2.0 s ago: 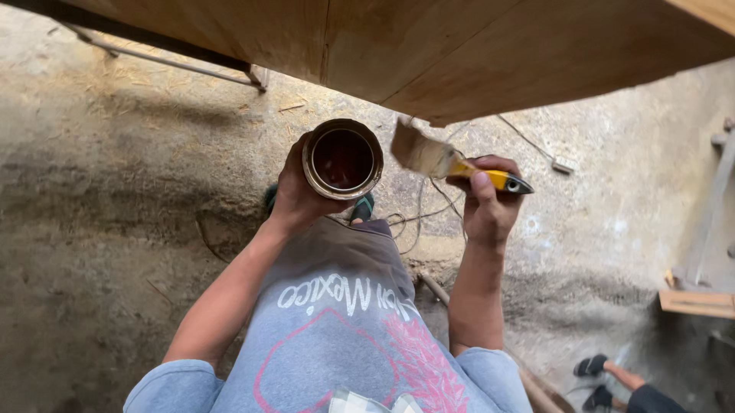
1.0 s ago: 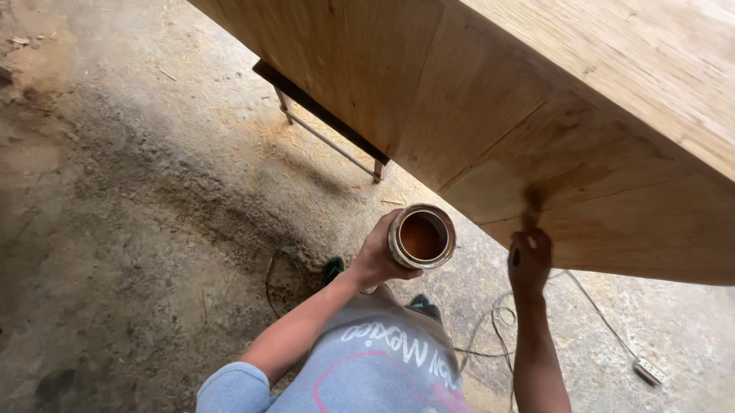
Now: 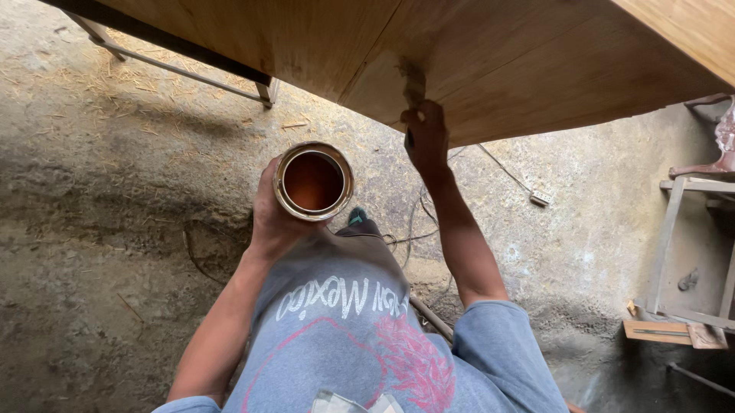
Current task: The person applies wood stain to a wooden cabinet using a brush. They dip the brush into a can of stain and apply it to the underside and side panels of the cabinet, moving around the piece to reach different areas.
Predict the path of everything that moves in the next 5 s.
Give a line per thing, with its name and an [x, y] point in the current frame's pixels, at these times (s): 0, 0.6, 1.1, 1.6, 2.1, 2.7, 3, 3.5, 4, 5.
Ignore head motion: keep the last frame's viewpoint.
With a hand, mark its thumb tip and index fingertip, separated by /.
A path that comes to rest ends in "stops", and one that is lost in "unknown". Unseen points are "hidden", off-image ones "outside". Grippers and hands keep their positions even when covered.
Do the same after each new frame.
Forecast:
open metal can of wood stain: [314, 181] [324, 178] [339, 167] [364, 168] [348, 173] [346, 164] [348, 177] [327, 189] [289, 208] [275, 201]
yellow-handled paintbrush: [412, 103] [441, 74] [442, 139] [399, 162] [394, 168] [429, 166] [419, 186] [427, 144] [406, 113] [359, 125]
left hand: [335, 216]/[290, 158] [342, 210]/[308, 154] [349, 197]/[317, 139] [360, 199]/[340, 135] [336, 208]/[324, 135] [359, 193]/[319, 140] [363, 200]/[329, 154] [337, 209]/[310, 167] [302, 228]/[271, 189] [290, 220]/[256, 187]
right hand: [413, 116]/[407, 116] [435, 90]/[427, 91] [453, 140]/[455, 137] [392, 163]/[399, 154] [391, 168]/[396, 162] [447, 166]/[452, 157] [440, 184]/[438, 177] [428, 161]/[437, 157] [402, 129]/[398, 126] [355, 135]/[354, 131]

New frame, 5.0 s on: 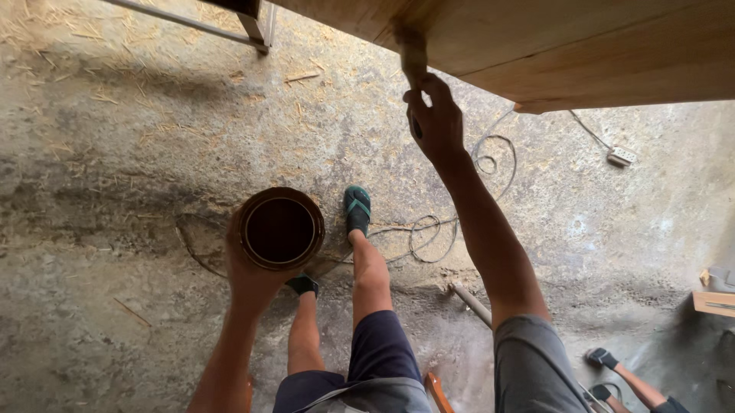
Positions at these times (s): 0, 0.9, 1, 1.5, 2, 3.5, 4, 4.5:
open metal can of wood stain: [280, 228] [290, 212] [298, 210] [303, 215] [301, 219] [334, 263] [331, 260] [332, 236]
yellow-handled paintbrush: [415, 80] [416, 90] [466, 89] [448, 102] [460, 108] [367, 283] [397, 279] [538, 180]
left hand: [309, 256]/[246, 208] [317, 230]/[255, 184] [323, 237]/[264, 187] [327, 243]/[270, 191] [328, 246]/[275, 191] [344, 287]/[298, 237] [344, 281]/[295, 235] [349, 266]/[303, 212]
right hand: [408, 99]/[407, 91] [415, 103]/[416, 97] [446, 109]/[446, 107] [439, 122]/[451, 108] [450, 119]/[451, 119] [363, 286]/[368, 277] [400, 287]/[406, 278] [542, 206]/[553, 203]

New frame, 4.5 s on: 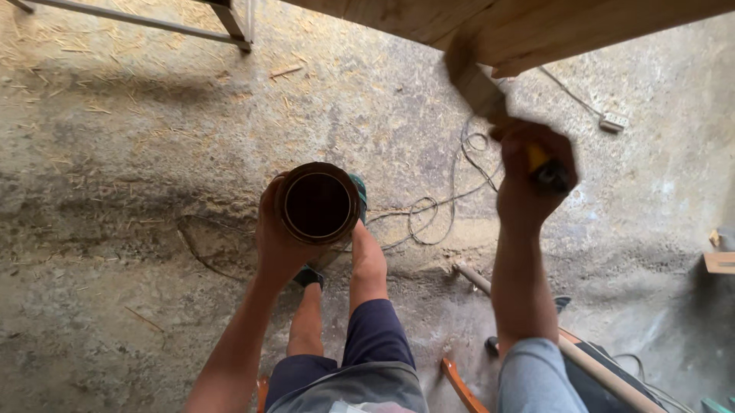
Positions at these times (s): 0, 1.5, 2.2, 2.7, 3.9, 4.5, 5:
open metal can of wood stain: [317, 204] [325, 201] [319, 172] [264, 189] outside outside outside
yellow-handled paintbrush: [503, 117] [481, 66] outside outside [485, 19] outside hidden
left hand: [338, 233]/[286, 180] [350, 231]/[297, 174] [372, 215]/[288, 146] [339, 231]/[225, 155] [59, 207]/outside [29, 160]/outside outside
right hand: [511, 143]/[519, 138] [488, 77]/[488, 66] [636, 20]/[649, 16] [704, 2]/outside [482, 53]/[484, 42] outside outside

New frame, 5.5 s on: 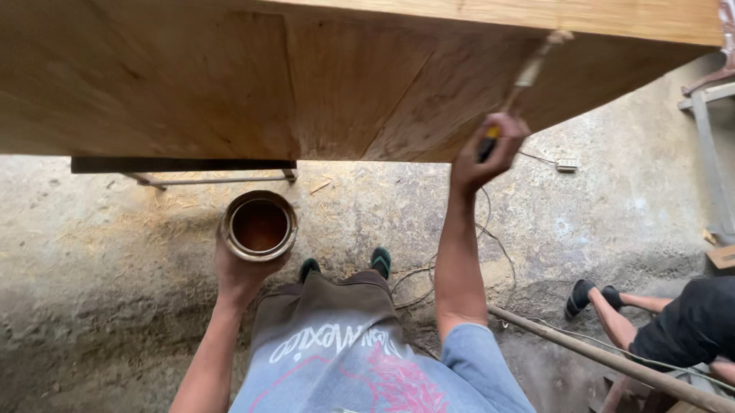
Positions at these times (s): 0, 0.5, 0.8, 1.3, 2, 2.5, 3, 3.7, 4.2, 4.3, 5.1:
open metal can of wood stain: [260, 226] [318, 217] [389, 206] [520, 212] [663, 136] [678, 78] [660, 85] [664, 121] [711, 117] [706, 121] [697, 134]
yellow-handled paintbrush: [516, 94] [449, 398] [443, 385] [541, 323] [614, 250] [660, 204] [652, 55] [549, 60] [525, 69] [527, 77] [519, 104]
left hand: [288, 253]/[245, 211] [337, 246]/[305, 194] [402, 237]/[381, 182] [529, 243]/[513, 190] [654, 166]/[654, 114] [683, 106]/[662, 66] [685, 96]/[643, 85] [680, 105]/[656, 126] [708, 93]/[700, 123] [707, 95]/[698, 124] [717, 112]/[683, 143]
right hand: [484, 121]/[484, 123] [441, 338]/[438, 344] [444, 363]/[443, 365] [537, 315]/[540, 310] [605, 276]/[601, 275] [655, 188]/[651, 193] [650, 54]/[647, 52] [559, 61]/[562, 63] [530, 70]/[533, 73] [532, 74]/[534, 76] [528, 102]/[530, 105]

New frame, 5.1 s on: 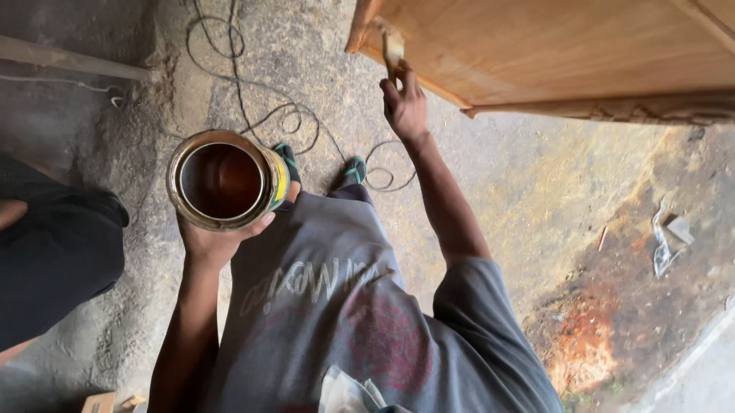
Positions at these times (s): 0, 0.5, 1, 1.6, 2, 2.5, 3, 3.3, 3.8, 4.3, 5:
open metal can of wood stain: [225, 180] [245, 179] [294, 160] [318, 153] [316, 158] [307, 161] [313, 150] [302, 159] [253, 170] [247, 159] [197, 149]
yellow-handled paintbrush: [393, 67] [449, 95] [472, 121] [491, 128] [476, 134] [491, 144] [548, 138] [487, 125] [431, 99] [527, 85] [444, 14]
left hand: [248, 219]/[222, 166] [279, 211]/[255, 156] [318, 198]/[301, 135] [344, 194]/[319, 127] [343, 199]/[317, 133] [335, 203]/[309, 139] [338, 196]/[318, 133] [330, 207]/[309, 144] [293, 207]/[255, 153] [284, 197]/[251, 142] [241, 196]/[200, 128]
right hand: [389, 92]/[384, 87] [442, 112]/[436, 113] [472, 132]/[463, 139] [483, 145]/[478, 149] [473, 143]/[465, 146] [478, 156]/[473, 156] [531, 156]/[519, 165] [481, 153]/[473, 153] [430, 121]/[421, 120] [498, 124]/[496, 130] [437, 38]/[438, 39]

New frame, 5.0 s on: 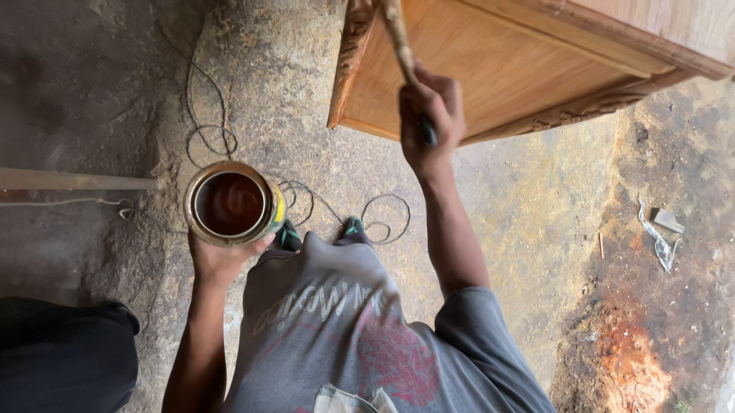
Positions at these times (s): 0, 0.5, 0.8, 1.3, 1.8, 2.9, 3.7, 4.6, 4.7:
open metal can of wood stain: [233, 203] [221, 185] [225, 173] [245, 173] [285, 200] [444, 252] [623, 170] [706, 98] [711, 85]
yellow-handled paintbrush: [407, 67] [457, 79] [520, 187] [475, 255] [443, 302] [489, 322] hidden [705, 180] [706, 145]
left hand: [272, 236]/[234, 186] [255, 221]/[230, 171] [255, 209]/[237, 162] [261, 210]/[251, 164] [304, 235]/[291, 187] [459, 283]/[446, 246] [616, 205]/[614, 146] [719, 123]/[694, 87] [724, 109]/[699, 74]
right hand: [405, 83]/[406, 83] [448, 108]/[450, 108] [518, 189]/[523, 186] [368, 343]/[370, 348] [441, 297]/[445, 295] [489, 316]/[490, 314] [556, 311]/[554, 313] [691, 175]/[695, 177] [703, 138]/[703, 137]

